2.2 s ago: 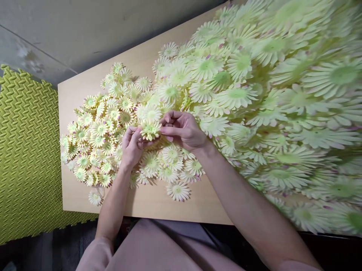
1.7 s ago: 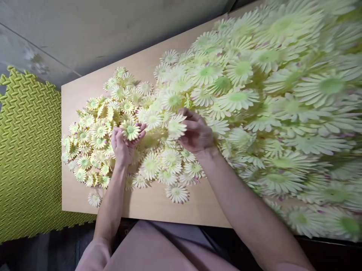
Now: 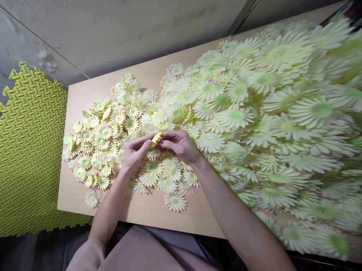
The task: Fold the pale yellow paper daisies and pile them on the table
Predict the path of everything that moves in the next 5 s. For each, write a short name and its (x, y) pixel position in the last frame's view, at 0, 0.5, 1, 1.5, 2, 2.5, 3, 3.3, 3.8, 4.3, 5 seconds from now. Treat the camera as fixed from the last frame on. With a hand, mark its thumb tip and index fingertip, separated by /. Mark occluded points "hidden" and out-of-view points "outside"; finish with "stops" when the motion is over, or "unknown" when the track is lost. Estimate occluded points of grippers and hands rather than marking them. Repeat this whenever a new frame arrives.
stack of pale yellow paper daisies: (157, 139) (151, 140) (136, 133) (152, 134) (155, 136) (155, 138) (149, 139) (139, 135) (151, 132) (151, 133) (155, 135)
pale yellow paper daisy: hidden hidden (185, 135) (167, 125) (167, 125) (167, 125) (167, 125) hidden hidden hidden hidden
pale yellow paper daisy: hidden hidden hidden hidden hidden hidden (159, 142) (182, 119) (171, 128) stops
left hand: (152, 142)/(154, 134) (146, 136)/(145, 147) (134, 129)/(141, 131) (146, 136)/(150, 129) (155, 142)/(155, 132) (157, 145)/(155, 132) (145, 135)/(144, 137) (135, 130)/(142, 130) (149, 138)/(148, 128) (149, 139)/(146, 131) (153, 142)/(153, 134)
right hand: (157, 144)/(155, 145) (156, 145)/(161, 149) (183, 134)/(185, 141) (158, 141)/(157, 147) (155, 145)/(154, 144) (157, 143)/(155, 144) (162, 143)/(167, 149) (185, 123)/(185, 134) (161, 139)/(162, 147) (168, 135)/(164, 146) (157, 142)/(158, 146)

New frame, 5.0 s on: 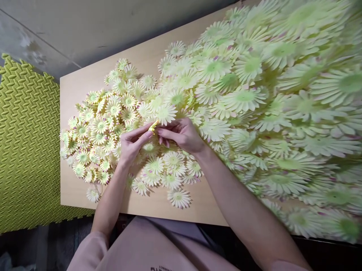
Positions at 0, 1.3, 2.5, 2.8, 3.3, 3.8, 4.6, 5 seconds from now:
stack of pale yellow paper daisies: (153, 126) (154, 129) (159, 131) (159, 130) (158, 131) (156, 130) (152, 131) (152, 130)
left hand: (151, 133)/(150, 125) (156, 138)/(157, 123) (155, 136)/(160, 130) (155, 136)/(159, 129) (154, 134)/(158, 128) stops

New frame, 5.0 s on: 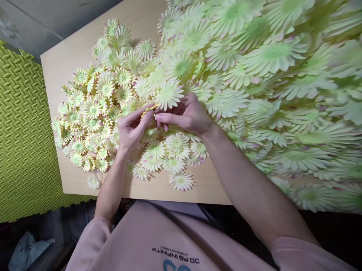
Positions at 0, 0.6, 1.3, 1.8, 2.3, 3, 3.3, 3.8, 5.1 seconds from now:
left hand: (152, 115)/(154, 106) (152, 115)/(155, 106) (154, 117)/(155, 106) (151, 114)/(153, 105) (151, 114)/(153, 105) (151, 114)/(153, 105) (151, 114)/(153, 105) (151, 114)/(153, 105) (136, 105)/(138, 112)

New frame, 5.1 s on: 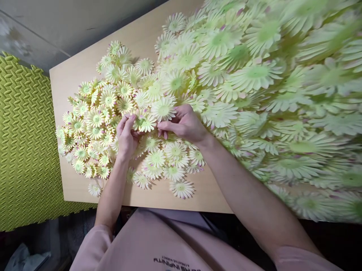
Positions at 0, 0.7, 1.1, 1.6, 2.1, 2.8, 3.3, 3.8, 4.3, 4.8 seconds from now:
stack of pale yellow paper daisies: (145, 121) (149, 117) (131, 114) (138, 111) (154, 115) (153, 115) (153, 117) (152, 120) (142, 118) (148, 120)
pale yellow paper daisy: hidden (163, 120) (181, 123) hidden hidden hidden hidden hidden hidden hidden
pale yellow paper daisy: hidden hidden hidden hidden hidden hidden hidden hidden (151, 126) (169, 124)
left hand: (137, 115)/(139, 122) (141, 117)/(142, 121) (125, 116)/(131, 113) (123, 115)/(134, 107) (150, 123)/(152, 111) (151, 123)/(152, 111) (150, 124)/(151, 112) (156, 128)/(149, 114) (140, 120)/(141, 115) (149, 125)/(144, 114)
right hand: (154, 128)/(160, 132) (171, 121)/(177, 126) (173, 111)/(190, 120) (168, 105)/(168, 111) (155, 129)/(154, 129) (155, 122)/(154, 121) (158, 118)/(158, 124) (155, 121)/(153, 121) (155, 124)/(159, 126) (162, 113)/(180, 123)

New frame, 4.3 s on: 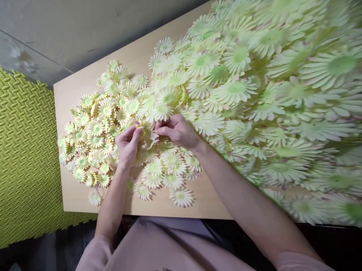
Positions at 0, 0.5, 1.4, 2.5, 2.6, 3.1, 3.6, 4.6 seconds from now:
stack of pale yellow paper daisies: (140, 127) (146, 130) (148, 128) stops
pale yellow paper daisy: (149, 135) (165, 133) hidden hidden hidden hidden hidden hidden
left hand: (139, 129)/(139, 125) (147, 134)/(142, 124) (149, 135)/(143, 126) (150, 137)/(146, 127) (150, 138)/(146, 127) (152, 138)/(149, 126) stops
right hand: (152, 133)/(156, 135) (157, 123)/(175, 132) unknown

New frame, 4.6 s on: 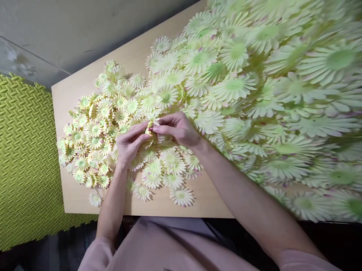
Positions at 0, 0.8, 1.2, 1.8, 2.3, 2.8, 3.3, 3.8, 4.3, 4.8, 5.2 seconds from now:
right hand: (151, 131)/(159, 137) (151, 131)/(156, 136) (149, 131)/(156, 135) (152, 131)/(151, 133) (153, 132)/(150, 133) (152, 129)/(157, 137) stops

